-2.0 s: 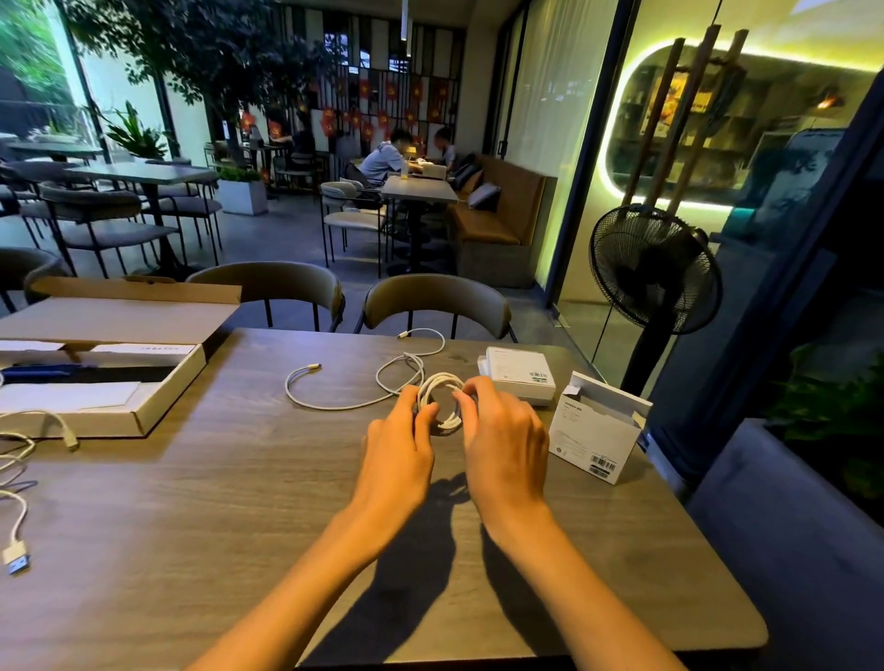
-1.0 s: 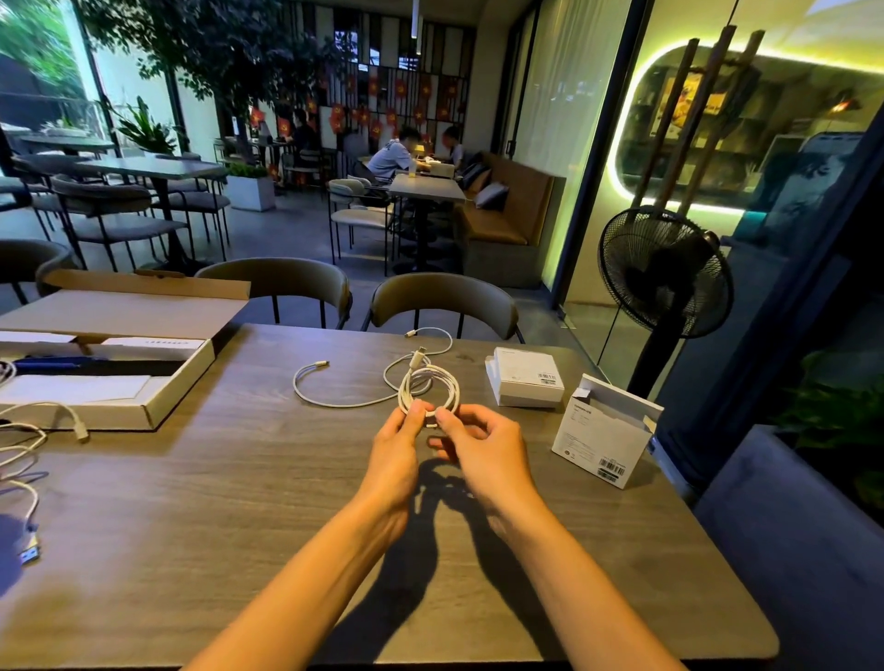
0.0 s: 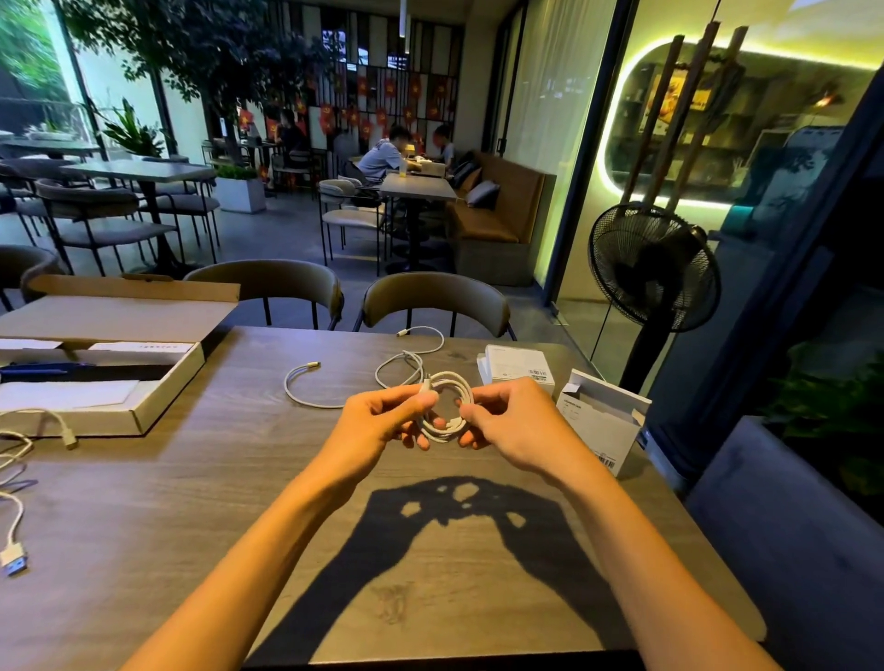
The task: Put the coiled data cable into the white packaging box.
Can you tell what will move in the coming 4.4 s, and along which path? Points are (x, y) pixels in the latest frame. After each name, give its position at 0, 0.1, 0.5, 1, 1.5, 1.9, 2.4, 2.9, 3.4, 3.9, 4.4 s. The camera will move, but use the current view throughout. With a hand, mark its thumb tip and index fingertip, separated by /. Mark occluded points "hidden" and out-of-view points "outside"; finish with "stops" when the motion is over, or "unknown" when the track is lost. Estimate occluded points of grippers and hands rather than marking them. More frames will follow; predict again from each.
white data cable: (443, 407) (446, 411) (436, 424) (427, 431) (420, 414) (428, 393) (424, 396) (433, 406) (523, 346) (607, 336) (593, 321)
left hand: (431, 397)/(442, 392) (438, 410)/(446, 404) (439, 427)/(435, 432) (439, 433)/(433, 440) (424, 404)/(435, 415) (404, 377)/(431, 391) (399, 373)/(426, 392) (425, 397)/(435, 404) (409, 374)/(429, 379) (513, 394)/(508, 386) (512, 365)/(484, 382)
right hand: (463, 407)/(454, 401) (463, 407)/(451, 402) (454, 415)/(439, 411) (445, 422)/(430, 419) (446, 405)/(436, 391) (453, 393)/(447, 362) (450, 397)/(448, 366) (460, 398)/(451, 367) (548, 349)/(550, 324) (633, 337)/(633, 318) (616, 319)/(615, 300)

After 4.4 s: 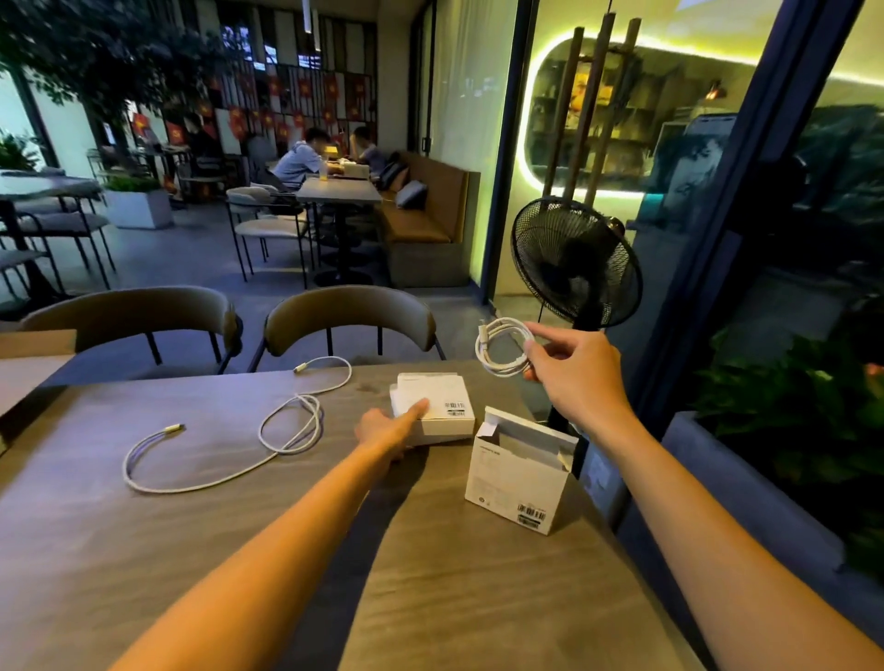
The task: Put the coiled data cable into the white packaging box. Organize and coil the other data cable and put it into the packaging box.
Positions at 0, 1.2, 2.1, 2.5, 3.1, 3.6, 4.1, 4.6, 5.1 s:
white data cable: (504, 347) (339, 458) (307, 524) (302, 535) hidden hidden hidden hidden hidden
small white packaging box: (434, 398) (313, 551) (272, 639) (268, 635) (256, 609) (288, 536) (281, 483) (274, 475) (321, 476)
small white packaging box: (442, 430) (442, 430) (442, 430) (442, 430) (442, 430) (442, 430) (402, 409) (391, 366) (281, 345)
left hand: (424, 400)/(397, 421) (289, 584)/(299, 523) (312, 591)/(281, 484) (312, 581)/(296, 487) (295, 554)/(280, 507) (319, 552)/(302, 492) (306, 509)/(297, 467) (302, 503)/(293, 464) (347, 485)/(334, 458)
right hand: (530, 343)/(527, 319) (369, 456)/(354, 411) (331, 544)/(309, 492) (325, 558)/(305, 512) (335, 535)/(338, 503) (345, 485)/(361, 474) (399, 402)/(434, 380) (379, 367)/(447, 360) (298, 394)/(368, 355)

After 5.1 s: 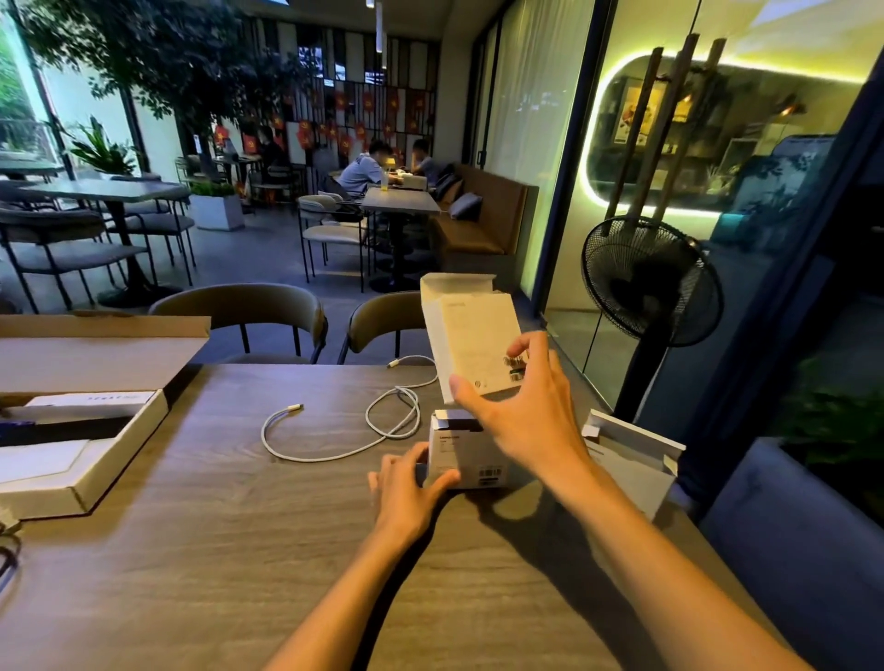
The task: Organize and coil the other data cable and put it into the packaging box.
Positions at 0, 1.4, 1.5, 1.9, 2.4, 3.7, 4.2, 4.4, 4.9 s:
white data cable: (383, 419) (348, 455) (339, 458) (363, 527) (425, 485) (421, 552) (414, 435) (401, 430) (424, 415)
small white packaging box: (467, 454) (571, 644) stops
small white packaging box: (472, 339) (509, 670) stops
left hand: (459, 470)/(443, 446) (351, 373)/(377, 401) (355, 372)/(375, 409) (420, 394)/(450, 418) (468, 409)/(494, 408) (494, 431)/(520, 438) (413, 315)/(453, 313) (353, 322)/(380, 298) (444, 395)/(467, 416)
right hand: (450, 382)/(505, 354) (366, 473)/(353, 457) (385, 456)/(365, 468) (442, 382)/(427, 394) (455, 371)/(447, 374) (483, 383)/(467, 368) (415, 460)/(419, 509) (413, 461)/(411, 525) (452, 416)/(451, 431)

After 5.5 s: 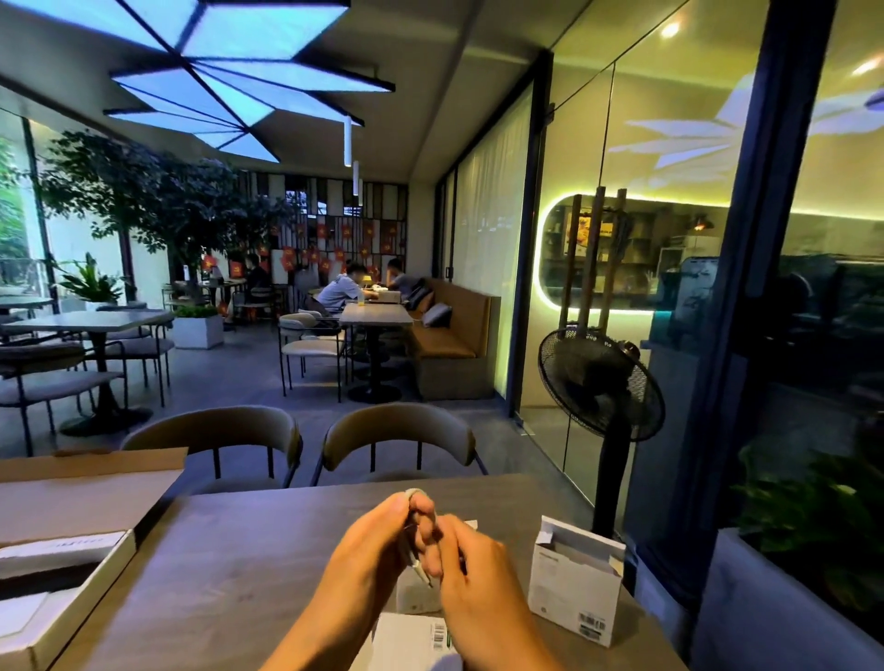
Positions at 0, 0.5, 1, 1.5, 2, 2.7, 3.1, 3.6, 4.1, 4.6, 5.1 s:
white data cable: (416, 540) (397, 513) (398, 465) (397, 464) (399, 478) (396, 459) (347, 456) (409, 505) (381, 457) (394, 477) (401, 516)
left hand: (417, 491)/(438, 519) (375, 449)/(403, 439) (409, 469)/(425, 442) (407, 468)/(424, 450) (398, 469)/(402, 504) (376, 419)/(399, 439) (346, 434)/(370, 434) (394, 492)/(396, 527) (355, 426)/(356, 469) (388, 445)/(418, 454) (393, 495)/(394, 546)
right hand: (429, 527)/(412, 550) (406, 533)/(388, 584) (400, 515)/(391, 568) (411, 502)/(404, 543) (399, 490)/(392, 500) (418, 467)/(411, 509) (342, 590)/(346, 607) (419, 505)/(431, 508) (423, 495)/(415, 535) (390, 575)/(371, 580) (404, 500)/(419, 524)

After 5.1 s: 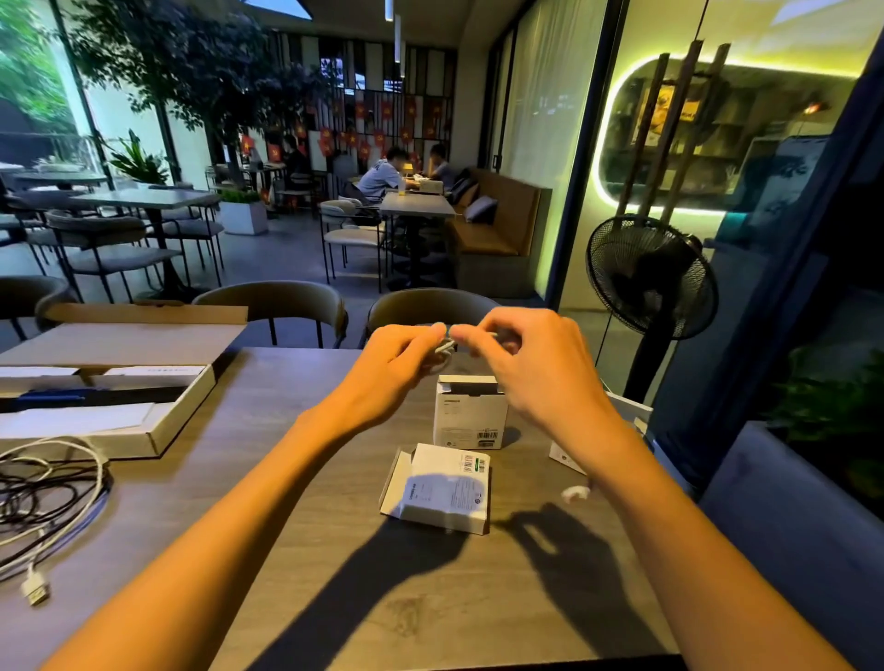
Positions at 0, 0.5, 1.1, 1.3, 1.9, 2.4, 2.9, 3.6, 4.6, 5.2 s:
white data cable: (447, 343) (422, 287) (431, 330) (441, 354) (446, 359) (452, 348) (478, 358) (462, 339) (469, 325) (473, 360)
left hand: (440, 327)/(439, 372) (398, 260)/(403, 288) (436, 326)/(441, 345) (444, 320)/(443, 372) (440, 299)/(439, 353) (431, 293)/(461, 343) (471, 336)/(465, 353) (433, 305)/(436, 330) (441, 316)/(469, 332) (453, 355)/(464, 379)
right hand: (452, 324)/(464, 348) (462, 324)/(451, 370) (435, 382)/(419, 378) (461, 322)/(457, 331) (462, 340)/(454, 335) (481, 323)/(463, 320) (492, 329)/(491, 317) (451, 349)/(459, 324) (492, 338)/(503, 326) (494, 351)/(498, 343)

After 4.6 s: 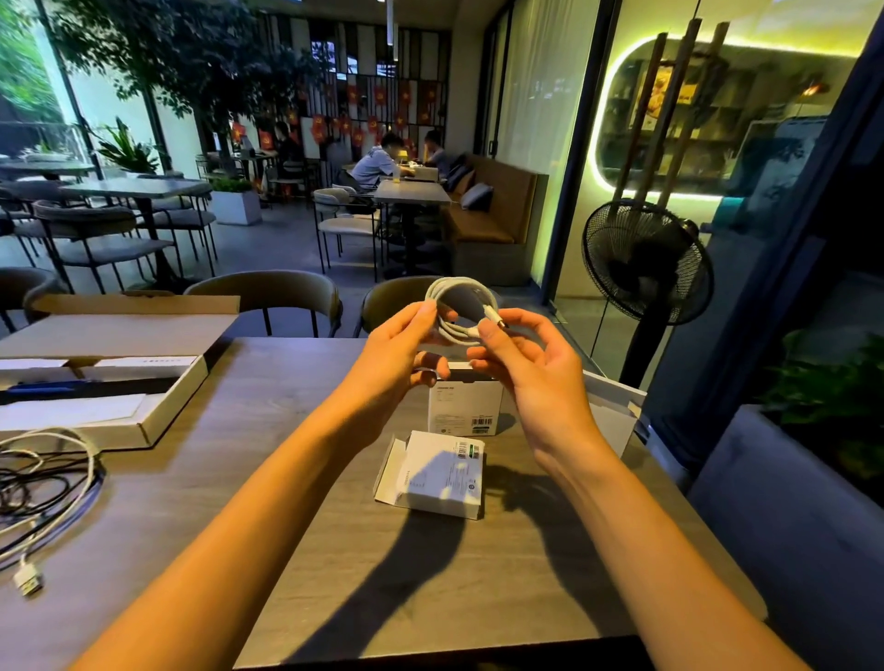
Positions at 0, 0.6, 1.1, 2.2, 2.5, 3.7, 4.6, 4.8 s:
white data cable: (460, 310) (464, 346) (464, 346) (486, 357) (472, 357) (446, 408) hidden hidden
small white packaging box: (438, 473) (438, 473) (438, 473) (432, 474) (425, 466) (442, 473) (436, 456) (435, 454)
left hand: (431, 301)/(460, 318) (444, 341)/(456, 365) (442, 337)/(459, 350) (406, 487)/(397, 462) (399, 459)/(398, 430) (423, 462)/(429, 444) (413, 460)/(419, 435) (414, 454)/(414, 422)
right hand: (483, 323)/(495, 311) (485, 336)/(490, 328) (487, 339)/(494, 333) (510, 351)/(516, 342) (496, 352)/(501, 343) (461, 428)/(454, 400) (467, 441)/(473, 425) (471, 440)/(477, 427)

